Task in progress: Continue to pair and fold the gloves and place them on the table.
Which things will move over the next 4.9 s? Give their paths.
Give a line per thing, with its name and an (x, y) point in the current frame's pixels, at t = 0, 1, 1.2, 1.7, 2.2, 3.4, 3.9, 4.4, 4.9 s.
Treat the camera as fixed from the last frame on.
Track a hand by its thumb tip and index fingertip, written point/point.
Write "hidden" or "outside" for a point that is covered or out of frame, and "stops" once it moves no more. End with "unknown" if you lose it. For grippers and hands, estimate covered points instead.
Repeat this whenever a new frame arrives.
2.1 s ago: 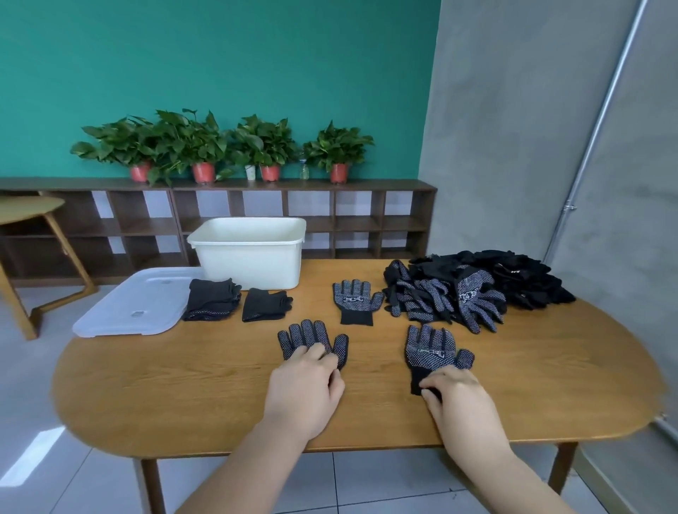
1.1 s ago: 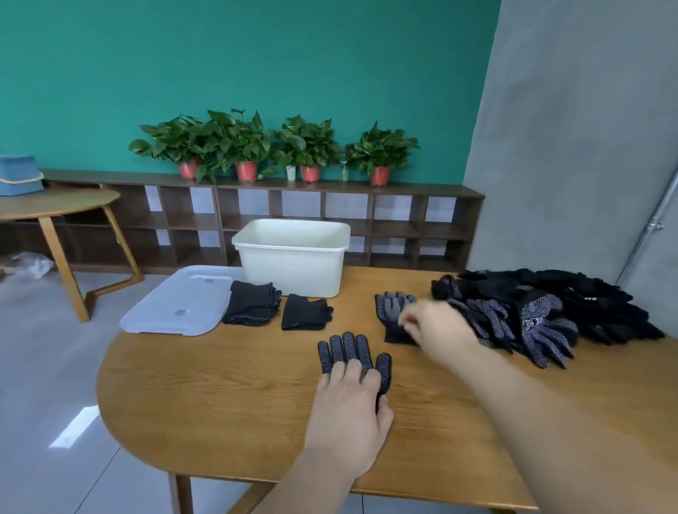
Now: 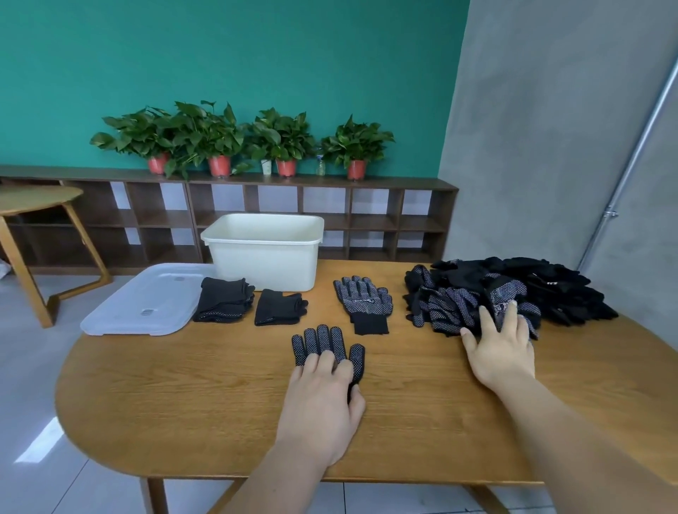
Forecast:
black dotted work glove: (327, 347) (327, 347) (327, 347) (327, 347) (327, 347) (327, 347) (334, 388) (358, 406) (431, 385)
black dotted work glove: (509, 301) (428, 388) (430, 400) (420, 423) (407, 403) (413, 412) stops
left hand: (356, 381)/(350, 378) (352, 380)/(350, 376) (351, 380)/(349, 376) (352, 380)/(348, 376) (350, 382)/(347, 361) (344, 394)/(347, 378) (346, 399)/(346, 402) (358, 397)/(345, 366) (369, 409)/(355, 370)
right hand: (465, 329)/(485, 309) (434, 366)/(428, 372) (436, 375)/(435, 380) (407, 401)/(413, 404) (404, 408)/(397, 377) (394, 404)/(388, 392) (376, 425)/(379, 412) (398, 423)/(400, 417) (436, 320)/(424, 296)

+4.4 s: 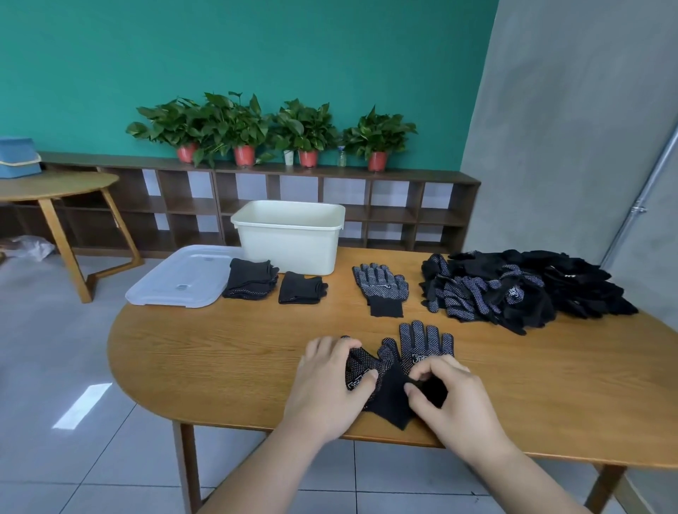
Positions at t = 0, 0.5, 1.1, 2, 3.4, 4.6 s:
black dotted work glove: (373, 376) (442, 358) (426, 355) (422, 358) (406, 356) (406, 363)
left hand: (374, 366)/(362, 340) (383, 378)/(371, 344) (397, 396)/(399, 368) (396, 399)/(399, 370) (398, 405)/(403, 368) (403, 410)/(397, 374)
right hand: (409, 393)/(412, 386) (450, 297)/(438, 274) (427, 393)/(413, 382) (431, 417)/(417, 402) (415, 352)/(404, 333) (420, 372)/(423, 341)

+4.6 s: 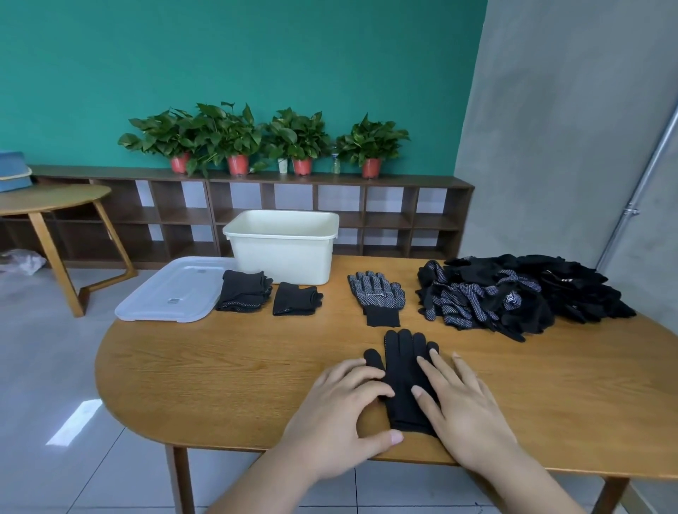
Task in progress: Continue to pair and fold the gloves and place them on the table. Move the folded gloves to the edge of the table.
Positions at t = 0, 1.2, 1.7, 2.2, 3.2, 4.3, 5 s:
black dotted work glove: (404, 376) (412, 372) (421, 371) (414, 376) (360, 362) (313, 348) (311, 283)
black dotted work glove: (404, 382) (419, 392) (424, 374) (417, 379) (359, 363) (315, 347) (311, 283)
left hand: (401, 426)/(394, 388) (390, 386)/(394, 379) (386, 389)/(392, 365) (406, 408)/(410, 372) (347, 365)/(343, 345) (293, 348)/(298, 334) (299, 277)/(310, 263)
right hand: (418, 385)/(420, 352) (412, 418)/(419, 386) (441, 374)/(444, 369) (431, 375)/(437, 342) (374, 379)/(372, 365) (361, 336)/(351, 326) (347, 347)/(343, 348)

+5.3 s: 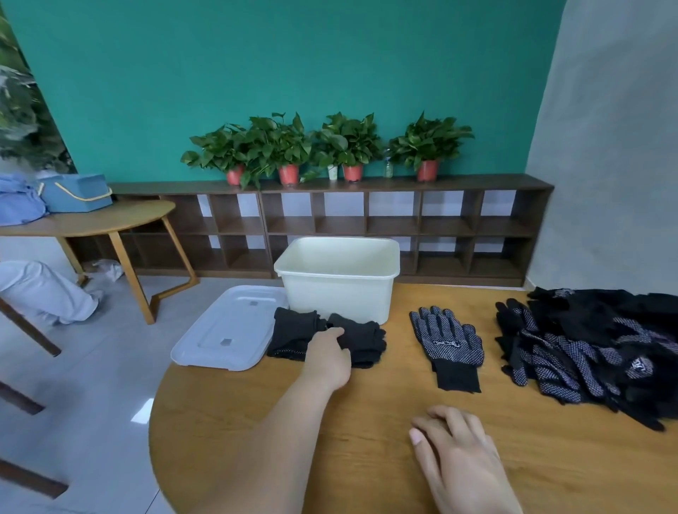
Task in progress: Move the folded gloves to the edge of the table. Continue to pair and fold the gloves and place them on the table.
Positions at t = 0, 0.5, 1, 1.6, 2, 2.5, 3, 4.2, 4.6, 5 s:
black dotted work glove: (448, 346) (448, 346) (448, 346) (448, 346) (448, 346) (448, 346) (448, 346) (448, 346) (454, 338) (439, 438)
black dotted work glove: hidden hidden hidden hidden hidden (570, 336) (528, 309) (516, 429) stops
left hand: (346, 348)/(340, 326) (376, 372)/(357, 340) (392, 396)/(398, 381) (420, 430)/(424, 407) (484, 429)/(469, 382) (483, 428)/(470, 383) (479, 423)/(455, 375) (476, 428)/(468, 389) (457, 378)/(457, 344) (438, 513)/(451, 500)
right hand: (417, 429)/(413, 429) (417, 428)/(414, 425) (419, 431)/(418, 417) (505, 439)/(497, 420) (567, 409)/(573, 385) (571, 337)/(574, 325) (565, 270)/(556, 261) (537, 475)/(541, 477) (544, 476)/(542, 476) (534, 480)/(538, 479)

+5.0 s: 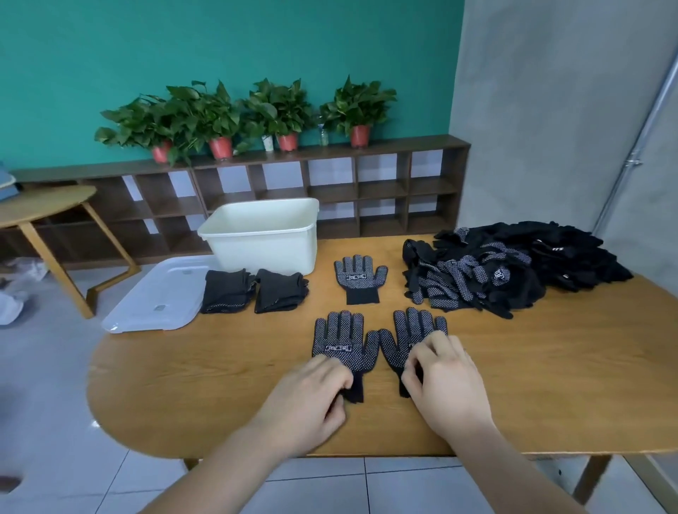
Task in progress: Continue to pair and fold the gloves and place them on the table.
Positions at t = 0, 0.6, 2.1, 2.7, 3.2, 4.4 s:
black dotted work glove: (343, 349) (316, 352) (367, 380) (405, 360) (398, 329) (396, 357)
left hand: (337, 398)/(346, 386) (353, 393)/(343, 353) (362, 376)/(355, 351) (369, 383)/(357, 349) (384, 394)/(366, 354) (390, 405)/(392, 371)
right hand: (413, 365)/(416, 363) (371, 393)/(371, 352) (399, 386)/(397, 379) (415, 296)/(402, 273) (406, 362)/(393, 353) (418, 360)/(406, 342)

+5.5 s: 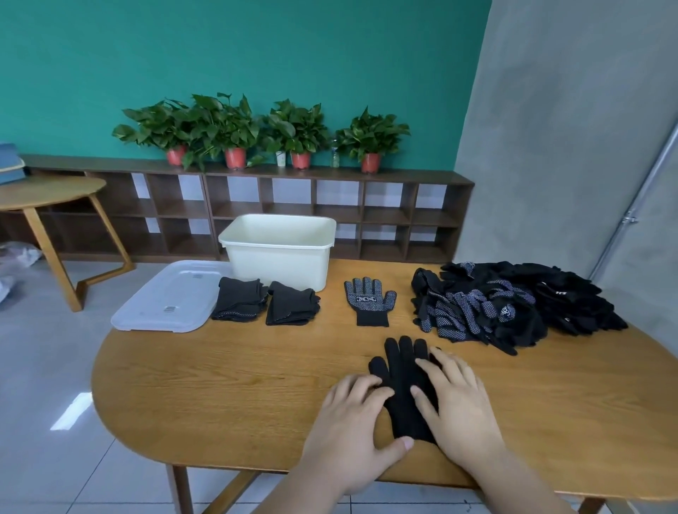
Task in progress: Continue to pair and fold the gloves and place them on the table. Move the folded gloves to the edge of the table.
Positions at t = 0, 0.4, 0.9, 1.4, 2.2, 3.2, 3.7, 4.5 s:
black dotted work glove: (405, 382) (405, 382) (404, 381) (406, 386) (411, 382) (389, 383) (329, 368) (298, 356)
black dotted work glove: (419, 396) (419, 396) (424, 395) (425, 405) (422, 385) (389, 401) (312, 385) (286, 358)
left hand: (413, 435)/(395, 380) (402, 431)/(401, 413) (384, 420)/(389, 419) (391, 425)/(396, 401) (394, 415)/(388, 369) (388, 401)/(383, 387) (305, 371)/(309, 355) (270, 359)/(281, 341)
right hand: (418, 384)/(420, 363) (425, 411)/(422, 390) (419, 436)/(419, 422) (424, 426)/(424, 423) (427, 382)/(436, 364) (418, 396)/(410, 387) (339, 400)/(337, 370) (336, 367)/(327, 340)

